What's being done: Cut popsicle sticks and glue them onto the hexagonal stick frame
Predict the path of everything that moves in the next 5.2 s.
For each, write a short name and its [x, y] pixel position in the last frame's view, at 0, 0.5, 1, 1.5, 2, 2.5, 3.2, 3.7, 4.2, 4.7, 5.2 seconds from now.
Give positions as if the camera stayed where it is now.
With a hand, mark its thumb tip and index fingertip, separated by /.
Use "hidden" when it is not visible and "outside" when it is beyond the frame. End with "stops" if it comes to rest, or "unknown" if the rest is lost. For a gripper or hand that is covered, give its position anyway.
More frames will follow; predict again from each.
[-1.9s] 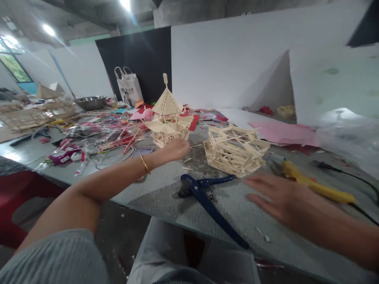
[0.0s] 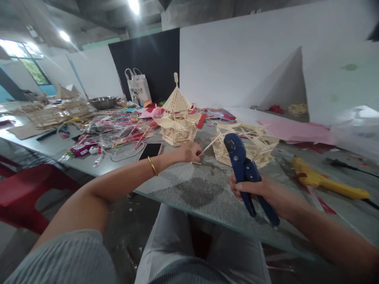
blue cutting pliers: hidden [238, 158] [221, 155] [228, 156] [227, 156] [224, 157] [225, 157] [225, 158] [228, 156] [239, 163] [253, 186]
long wooden stick: [208, 146] [196, 141] [192, 141] [202, 141] [200, 140] [202, 143] [202, 142] [202, 142] [210, 138] [205, 138] [211, 155]
left hand: [197, 160]/[197, 161] [200, 166]/[194, 166] [213, 156]/[207, 160] [218, 155]/[212, 159] [216, 158]/[209, 160] [216, 162]/[210, 163] [214, 158]/[210, 161] [215, 158]/[209, 161] [216, 157]/[211, 164] [211, 156]/[207, 160] [213, 170]/[209, 172]

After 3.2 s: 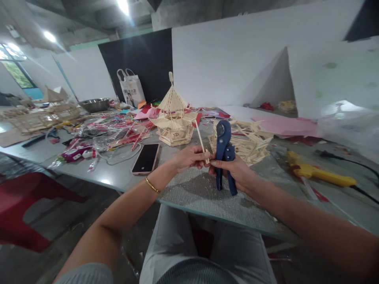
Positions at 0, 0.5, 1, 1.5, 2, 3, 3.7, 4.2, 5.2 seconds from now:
blue cutting pliers: [224, 154] [224, 155] [227, 152] [238, 158] [252, 180] [251, 159] [262, 181] [241, 189] [235, 187]
long wooden stick: [201, 140] [200, 140] [210, 135] [203, 135] [208, 153] [212, 155] [206, 163] [200, 165] [200, 163]
left hand: [214, 155]/[209, 158] [215, 155]/[209, 158] [216, 154]/[211, 162] [210, 153]/[207, 158] [213, 167]/[209, 169] [228, 178]/[227, 185] [209, 181]/[206, 184] [203, 181]/[202, 184] [201, 180]/[201, 183]
right hand: [209, 162]/[212, 159] [208, 162]/[211, 159] [209, 162]/[216, 159] [226, 167]/[226, 164] [241, 186]/[251, 195] [240, 167]/[256, 171] [267, 197]/[275, 199] [244, 202]/[249, 206] [239, 197]/[246, 204]

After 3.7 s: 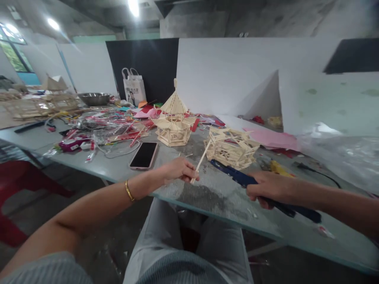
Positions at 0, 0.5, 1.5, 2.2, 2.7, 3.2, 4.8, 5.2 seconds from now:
blue cutting pliers: [246, 181] [228, 188] [223, 185] [223, 182] [216, 174] [207, 169] [200, 179] [200, 179]
long wooden stick: [201, 160] [196, 162] [196, 161] [200, 156] [197, 152] [193, 156] stops
short wooden stick piece: hidden hidden hidden hidden hidden hidden [233, 133] [241, 136]
left hand: [201, 178]/[198, 181] [196, 178]/[195, 181] [194, 178]/[194, 180] [196, 173]/[195, 174] [193, 168]/[189, 171] [186, 166]/[184, 167] [244, 134]/[239, 135] [244, 137]/[239, 138]
right hand: [248, 194]/[254, 196] [229, 198]/[233, 202] [225, 194]/[231, 199] [224, 191]/[229, 196] [215, 182]/[224, 187] [196, 173]/[212, 181] [265, 159]/[259, 156] [249, 172]/[243, 172]

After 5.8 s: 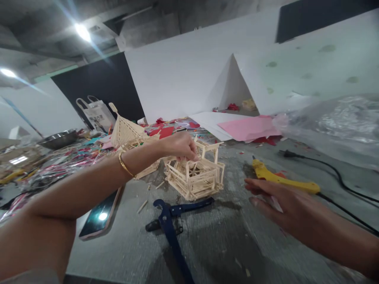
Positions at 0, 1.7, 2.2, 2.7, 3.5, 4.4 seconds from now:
yellow hot glue gun: [277, 179] [277, 179] [276, 179] [282, 182] [301, 167] [281, 168]
short wooden stick piece: [196, 155] hidden hidden hidden [226, 138] [223, 136]
left hand: [197, 161]/[193, 161] [196, 164]/[193, 164] [195, 163]/[193, 164] [198, 153]/[193, 156] [230, 142]/[226, 143] [232, 142]/[225, 143]

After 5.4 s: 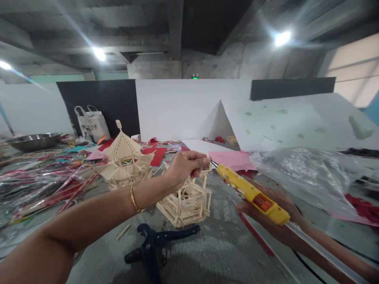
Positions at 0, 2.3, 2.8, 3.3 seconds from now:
left hand: [212, 159]/[209, 163] [184, 181]/[185, 183] stops

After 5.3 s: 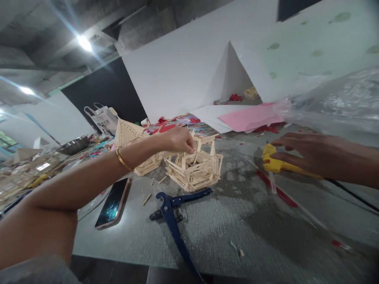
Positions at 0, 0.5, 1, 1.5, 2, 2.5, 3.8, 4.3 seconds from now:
short wooden stick piece: [197, 147] [196, 146] [193, 146] [193, 146] [193, 146] [194, 146] [179, 148] [179, 148]
left hand: [191, 153]/[190, 154] [189, 153]/[189, 156] [187, 152]/[189, 155] [187, 153]/[185, 157] [184, 152]/[191, 156] [186, 153]/[185, 160] [170, 149]/[174, 143] [171, 153]/[175, 151]

